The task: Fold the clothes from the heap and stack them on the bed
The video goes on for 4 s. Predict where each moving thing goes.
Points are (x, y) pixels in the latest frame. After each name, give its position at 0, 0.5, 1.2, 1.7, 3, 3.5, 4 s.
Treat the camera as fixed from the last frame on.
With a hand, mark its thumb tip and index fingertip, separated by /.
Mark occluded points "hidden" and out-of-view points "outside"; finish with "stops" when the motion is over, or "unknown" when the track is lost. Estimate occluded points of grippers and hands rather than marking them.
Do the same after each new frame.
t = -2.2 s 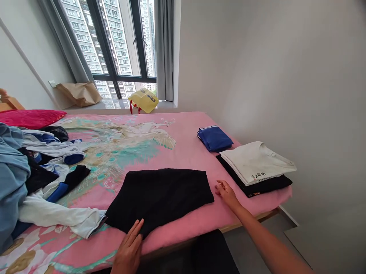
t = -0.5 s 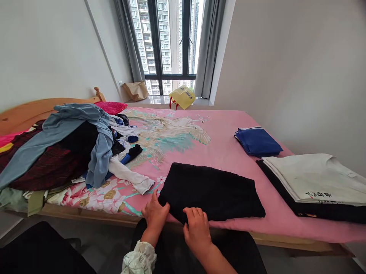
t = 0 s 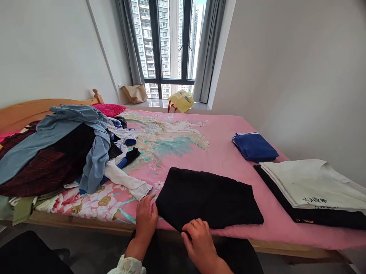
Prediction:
black trousers: (207, 199) (201, 193) (203, 196) (206, 196) (201, 190) (179, 193) (183, 195)
left hand: (154, 202)/(157, 194) (183, 210)/(181, 193) (184, 172)/(189, 166) (191, 166)/(193, 162) (220, 183)/(214, 173) unknown
right hand: (188, 230)/(184, 231) (228, 188)/(227, 179) (236, 186)/(239, 180) (236, 185)/(239, 179) (254, 190)/(247, 184) (188, 179)/(193, 170) (206, 185)/(207, 182)

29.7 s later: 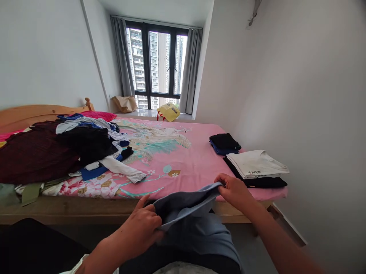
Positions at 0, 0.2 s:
left hand: (161, 232)/(155, 236) (164, 221)/(163, 228)

